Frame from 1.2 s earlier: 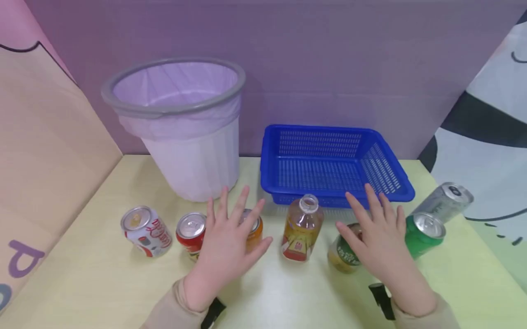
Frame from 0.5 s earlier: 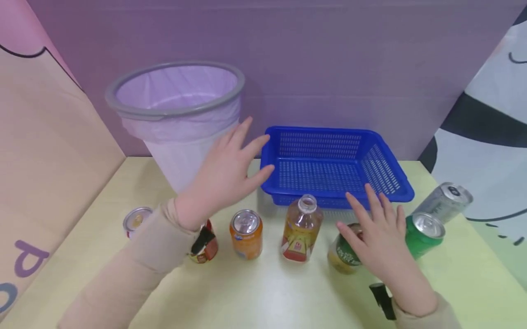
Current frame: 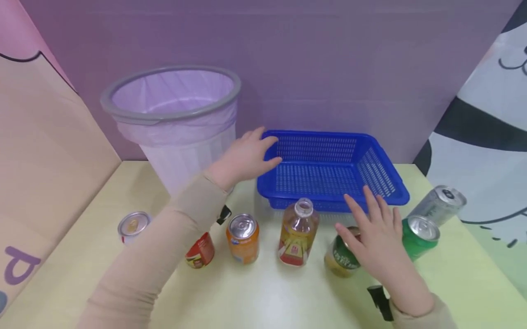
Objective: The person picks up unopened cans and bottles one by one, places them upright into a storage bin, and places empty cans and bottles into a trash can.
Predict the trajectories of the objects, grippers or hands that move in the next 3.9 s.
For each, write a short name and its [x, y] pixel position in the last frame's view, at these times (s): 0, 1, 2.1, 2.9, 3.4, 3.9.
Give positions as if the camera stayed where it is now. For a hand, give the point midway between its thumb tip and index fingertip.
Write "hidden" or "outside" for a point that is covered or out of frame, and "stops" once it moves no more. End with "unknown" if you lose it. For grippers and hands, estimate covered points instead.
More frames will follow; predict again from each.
slim silver can: [434, 208] [434, 208] [434, 208] [434, 206] [456, 151] [385, 141]
left hand: [280, 149] [279, 187] [282, 196] stops
right hand: [342, 209] [357, 209] [446, 187] [441, 193] [475, 125] [396, 118]

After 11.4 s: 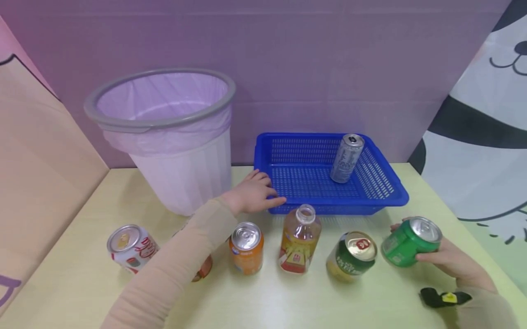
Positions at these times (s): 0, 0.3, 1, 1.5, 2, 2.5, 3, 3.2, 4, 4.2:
bright green soda can: [410, 242] [410, 242] [410, 243] [413, 238] [411, 231] [417, 212] [413, 177] [404, 164] [376, 136] [366, 154]
right hand: [406, 239] [404, 238] [406, 239] [407, 232] [404, 227] [409, 210] [408, 178] [400, 162] [372, 131] [360, 148]

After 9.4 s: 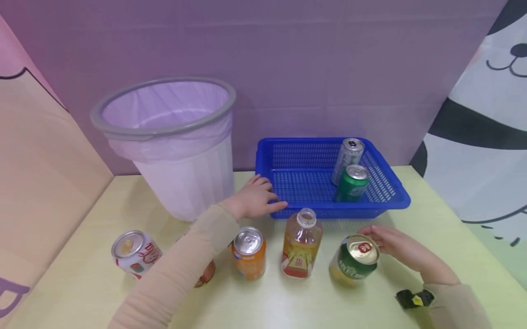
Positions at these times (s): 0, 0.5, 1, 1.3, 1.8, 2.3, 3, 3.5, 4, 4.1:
dark green and gold can: [354, 260] [354, 260] [354, 260] [354, 260] [354, 260] [354, 259] [354, 259] [353, 255] [359, 239] [359, 227]

